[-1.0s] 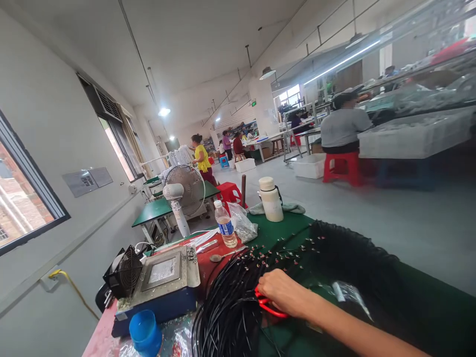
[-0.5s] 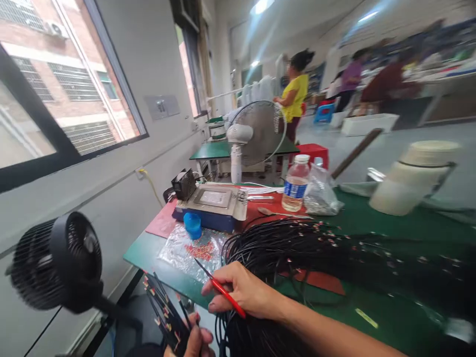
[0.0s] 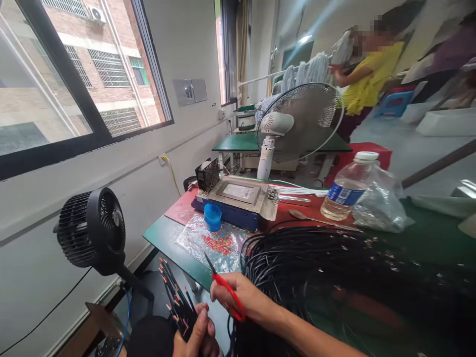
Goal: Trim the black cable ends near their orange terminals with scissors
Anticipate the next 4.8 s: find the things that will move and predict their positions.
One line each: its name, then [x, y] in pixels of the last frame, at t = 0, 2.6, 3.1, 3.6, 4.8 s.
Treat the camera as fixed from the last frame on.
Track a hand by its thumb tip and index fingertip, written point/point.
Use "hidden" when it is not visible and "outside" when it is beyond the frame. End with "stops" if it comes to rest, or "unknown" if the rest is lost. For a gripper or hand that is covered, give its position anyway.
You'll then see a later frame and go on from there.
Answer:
red-handled scissors: [223, 287] hidden hidden [231, 293] [228, 295]

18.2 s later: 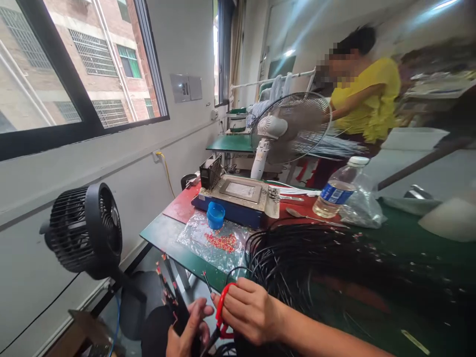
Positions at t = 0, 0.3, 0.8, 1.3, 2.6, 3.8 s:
red-handled scissors: [221, 305] [216, 336] [229, 330] [228, 327] [228, 331] [229, 333]
single black cable: [232, 272] [227, 281] stops
right hand: [222, 311]/[223, 310] [218, 343]/[222, 339] [215, 337]/outside [215, 329]/outside [221, 344]/[239, 350] [212, 342]/[239, 355]

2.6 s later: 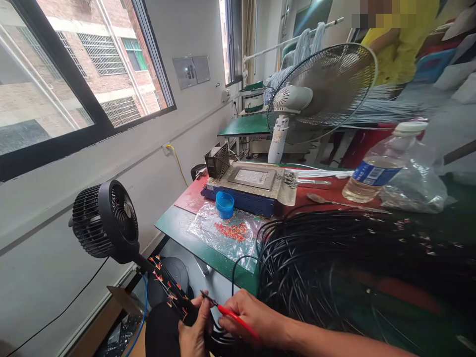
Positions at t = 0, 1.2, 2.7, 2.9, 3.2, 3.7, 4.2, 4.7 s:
red-handled scissors: [231, 315] [232, 317] [230, 308] [234, 297] [234, 292] [230, 297] [232, 291] [232, 291]
bunch of black cables with orange tips: [177, 299] [176, 300] [177, 307] [179, 308] [189, 306] [187, 305] [185, 303] [189, 304]
left hand: [206, 297]/[205, 295] [206, 297]/[204, 297] [207, 306]/[205, 302] [212, 309]/[208, 305] [222, 313]/[216, 309] [216, 309]/[214, 307] [215, 306]/[211, 304] [218, 305]/[219, 305]
right hand: [225, 326]/[242, 333] [214, 324]/[241, 337] [214, 324]/[223, 322] [215, 308]/[221, 311] [215, 301]/[225, 304] [216, 313]/[226, 314] [219, 306]/[222, 306] [219, 305]/[223, 309]

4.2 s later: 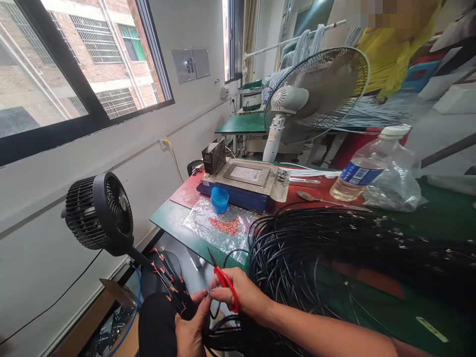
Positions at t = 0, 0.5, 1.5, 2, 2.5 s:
red-handled scissors: [224, 281] [224, 281] [220, 306] [222, 299] [221, 291]
bunch of black cables with orange tips: [178, 292] [183, 292] [167, 297] stops
single black cable: [227, 258] [228, 259] [225, 269] [226, 267] [228, 265]
left hand: [207, 294]/[204, 293] [210, 293]/[211, 293] [191, 294]/[193, 291] [185, 295]/[193, 289] [186, 290]/[189, 287]
right hand: [211, 294]/[213, 294] [211, 293]/[215, 297] [216, 324]/[224, 327] [215, 317]/[222, 317] [210, 297]/[214, 304]

